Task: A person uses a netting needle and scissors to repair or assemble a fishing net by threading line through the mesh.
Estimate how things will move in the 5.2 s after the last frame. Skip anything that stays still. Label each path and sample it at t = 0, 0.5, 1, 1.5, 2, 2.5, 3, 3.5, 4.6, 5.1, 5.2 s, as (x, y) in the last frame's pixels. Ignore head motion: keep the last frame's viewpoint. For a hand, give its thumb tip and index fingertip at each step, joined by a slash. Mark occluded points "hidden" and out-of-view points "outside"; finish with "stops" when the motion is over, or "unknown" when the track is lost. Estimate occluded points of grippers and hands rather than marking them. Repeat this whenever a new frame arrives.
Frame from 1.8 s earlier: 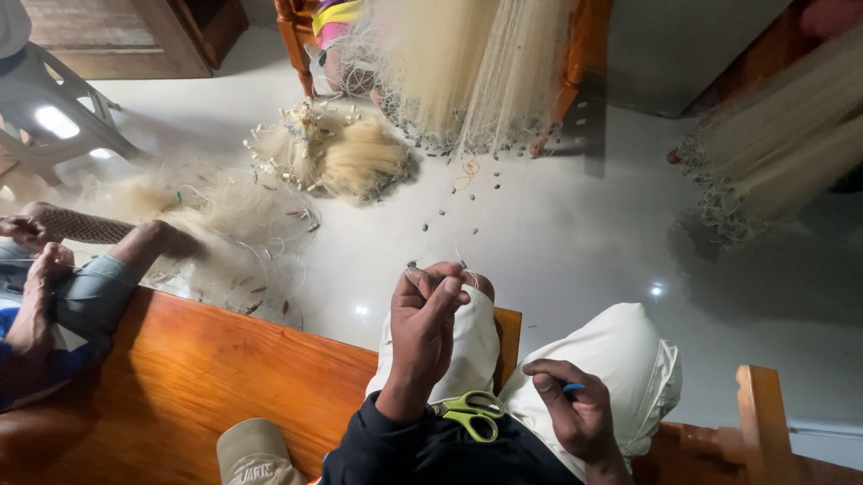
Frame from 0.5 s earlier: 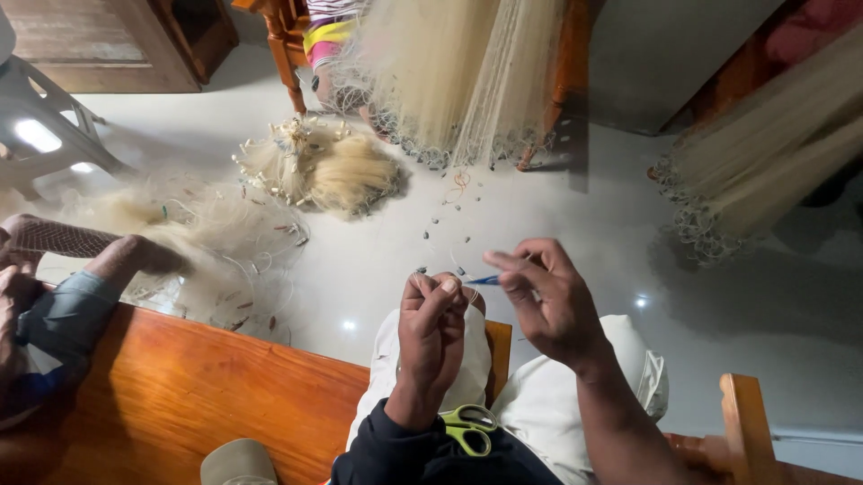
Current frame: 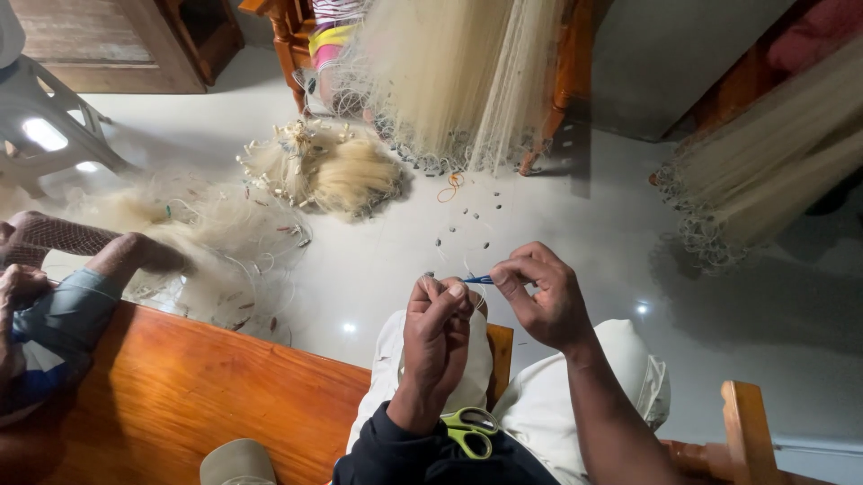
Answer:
blue netting needle: (483, 280) (455, 272) (579, 265) (526, 297) (572, 291) (576, 410) (558, 403) (554, 401) (536, 312) (505, 290) (511, 291)
fishing net with sinker line: (465, 132) (463, 129) (461, 128) (473, 132) (472, 135) (470, 136) (475, 134) (491, 130) (484, 132) (476, 133) (476, 133)
left hand: (463, 286)/(440, 301) (469, 281)/(447, 298) (456, 281)/(441, 290) (453, 281)/(434, 305) (455, 285)/(427, 306) (455, 294)/(431, 311) (458, 286)/(448, 290) (507, 275)/(507, 270) (485, 299)/(470, 293) (498, 310)/(482, 303) (510, 315)/(496, 306)
right hand: (495, 272)/(492, 278) (464, 281)/(457, 266) (578, 281)/(580, 264) (517, 305)/(517, 318) (547, 291)/(538, 308) (549, 408)/(537, 412) (532, 397)/(523, 401) (531, 396)/(520, 398) (545, 324)/(527, 301) (517, 299)/(521, 275) (501, 305)/(520, 271)

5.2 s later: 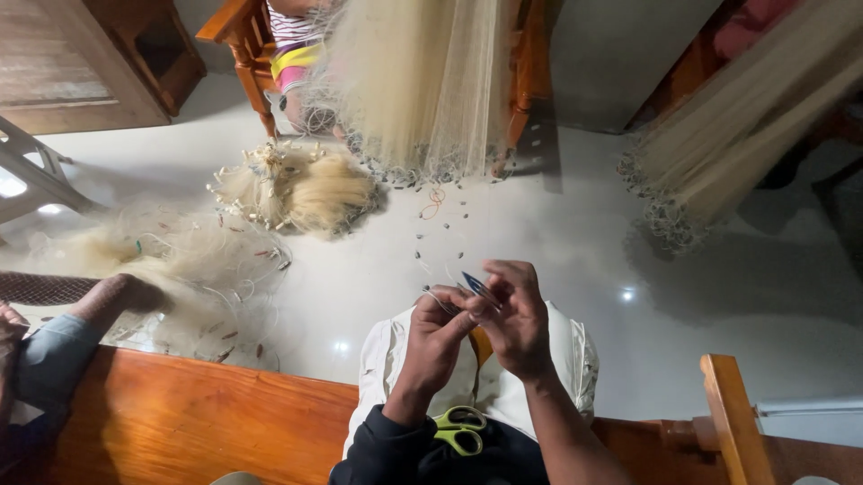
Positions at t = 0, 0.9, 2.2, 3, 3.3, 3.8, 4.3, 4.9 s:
blue netting needle: (480, 288) (473, 380) (479, 385) (522, 367) (509, 396) (492, 416) (517, 426) (537, 383)
fishing net with sinker line: (431, 140) (434, 137) (452, 146) (435, 151) (431, 150) (428, 151) (435, 155) (442, 158)
left hand: (483, 311)/(468, 305) (451, 316)/(422, 302) (451, 322)/(435, 319) (421, 328)/(408, 321) (423, 327)/(410, 320) (425, 327)/(412, 322) (430, 330)/(416, 324) (424, 321)/(401, 323)
right hand: (472, 303)/(486, 268) (463, 405)/(446, 380) (476, 381)/(471, 376) (506, 371)/(498, 360) (488, 398)/(479, 391) (474, 418)/(461, 408) (491, 426)/(487, 418) (510, 383)/(501, 376)

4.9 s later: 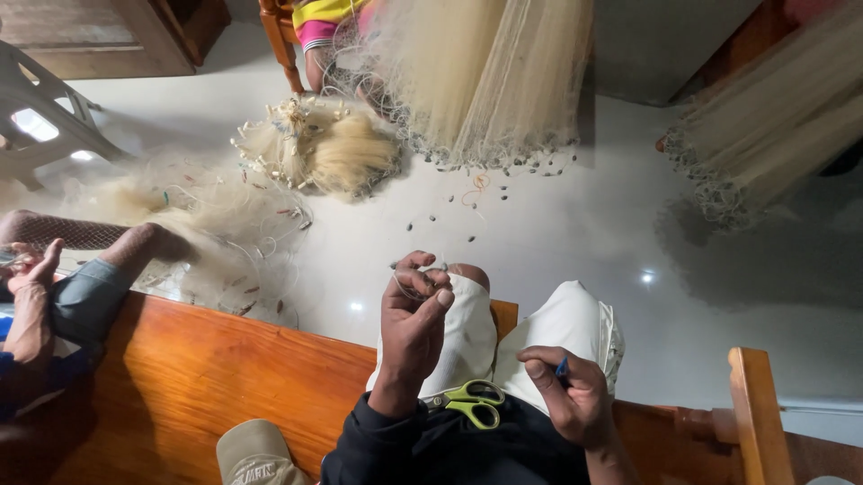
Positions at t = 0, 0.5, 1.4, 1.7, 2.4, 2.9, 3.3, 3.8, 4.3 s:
blue netting needle: (561, 369) (552, 431) (464, 261) (456, 262) (567, 263) (512, 285) (562, 300) (555, 376) (546, 374)
fishing net with sinker line: (480, 121) (476, 111) (453, 96) (459, 99) (471, 109) (469, 109) (468, 108) (463, 109) (474, 112)
left hand: (448, 296)/(424, 297) (474, 312)/(441, 301) (433, 254)/(432, 264) (449, 259)/(443, 261) (445, 275)/(434, 275) (453, 272)/(430, 275) (445, 269)/(429, 272) (453, 275)/(430, 278) (461, 278)/(445, 276)
right hand: (532, 366)/(523, 358) (557, 468)/(503, 415) (473, 252)/(473, 260) (452, 285)/(453, 241) (564, 280)/(554, 259) (505, 304)/(503, 282) (539, 306)/(536, 300) (532, 374)/(518, 382) (519, 370)/(518, 384)

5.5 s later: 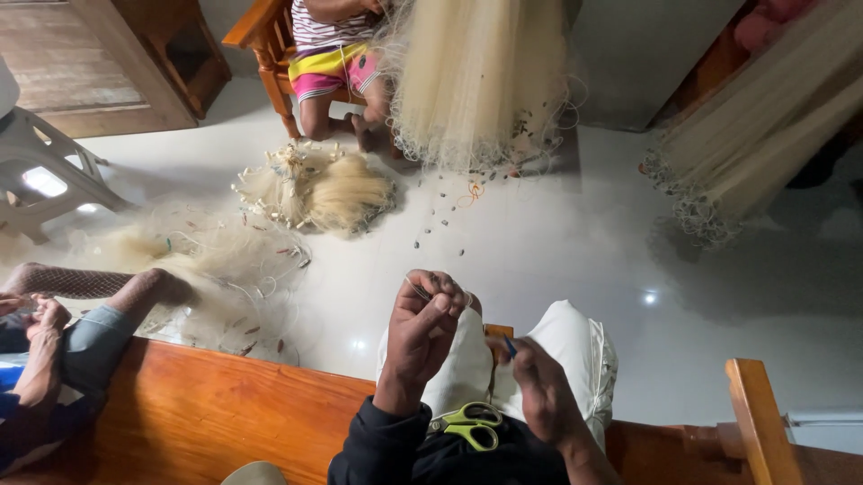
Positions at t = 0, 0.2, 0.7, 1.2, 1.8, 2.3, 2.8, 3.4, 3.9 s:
blue netting needle: (510, 348) (498, 313) (469, 291) (582, 311) (553, 424) (482, 297) (505, 320) (616, 353) (528, 345)
fishing net with sinker line: (467, 135) (467, 135) (447, 143) (444, 146) (447, 146) (469, 144) (469, 145) (449, 148) (448, 153)
left hand: (446, 300)/(433, 296) (452, 295)/(439, 292) (462, 308)/(445, 301) (457, 313)/(441, 310) (453, 316)/(422, 305) (470, 310)/(445, 300) (465, 302)/(451, 296) (455, 309)/(438, 309) (445, 322)/(428, 318)
right hand: (526, 351)/(486, 346) (508, 321)/(494, 305) (482, 299)/(479, 289) (590, 318)/(570, 306) (565, 436)/(532, 424) (493, 305)/(484, 292) (506, 327)/(499, 312) (606, 364)/(601, 342) (520, 354)/(531, 374)

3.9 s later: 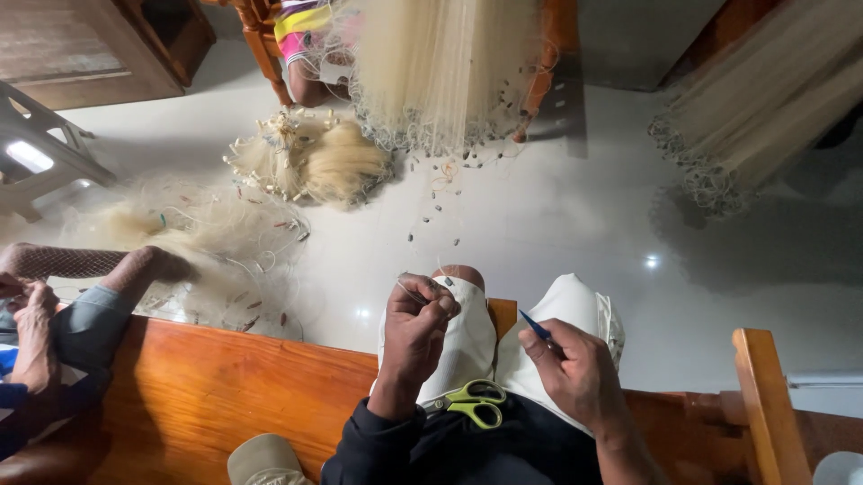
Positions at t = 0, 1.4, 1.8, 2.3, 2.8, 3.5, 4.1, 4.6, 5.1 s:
blue netting needle: (535, 327) (527, 367) (553, 354) (566, 395) (467, 295) (446, 272) (607, 272) (509, 269) (507, 278)
fishing net with sinker line: (448, 119) (461, 121) (453, 120) (452, 112) (446, 107) (453, 103) (462, 108) (460, 107) (451, 109)
left hand: (447, 304)/(429, 300) (456, 316)/(438, 313) (446, 305)/(427, 303) (452, 310)/(433, 308) (420, 274)/(417, 288) (425, 280)/(424, 279) (423, 279)/(429, 282) (449, 280)/(426, 285) (445, 283)/(422, 289)
right hand: (526, 338)/(538, 357) (505, 371)/(525, 395) (531, 354)/(535, 380) (537, 400)/(545, 419) (492, 293)/(481, 270) (459, 265)/(462, 263) (610, 286)/(601, 267) (485, 294)/(489, 246) (492, 283)/(487, 283)

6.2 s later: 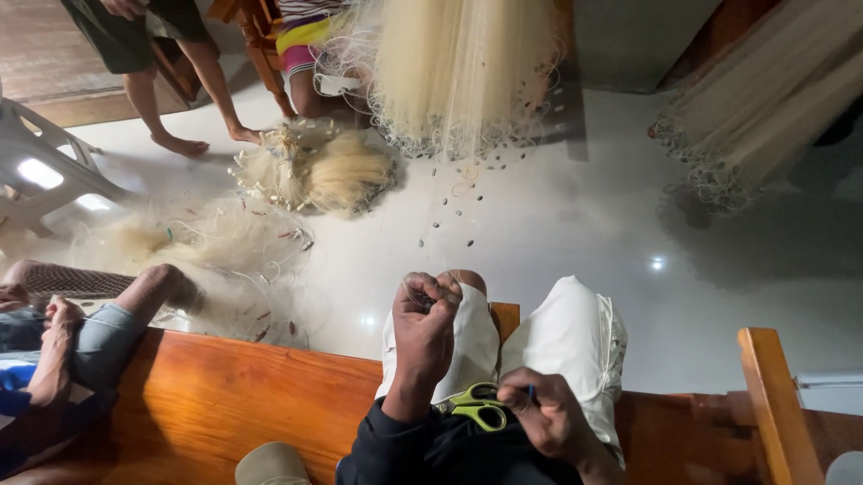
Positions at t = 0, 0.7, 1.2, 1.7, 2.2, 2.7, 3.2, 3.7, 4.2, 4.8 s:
blue netting needle: (531, 393) (516, 289) (512, 279) (493, 287) (541, 366) (547, 389) (645, 425) (520, 411) (501, 349) (480, 282)
left hand: (455, 299)/(435, 302) (465, 292)/(450, 286) (467, 290)/(454, 284) (466, 292)/(453, 285) (480, 290)/(468, 280) (472, 291)/(455, 276) (469, 283)/(451, 270) (490, 295)/(453, 272) (453, 268)/(453, 276) (452, 270)/(452, 278)
right hand: (502, 395)/(501, 402) (531, 288)/(533, 279) (529, 274)/(536, 275) (511, 279)/(519, 279) (534, 373)/(521, 357) (549, 398)/(523, 388) (639, 434)/(598, 434) (520, 417)/(498, 411) (533, 295)/(520, 295) (497, 276)/(490, 277)

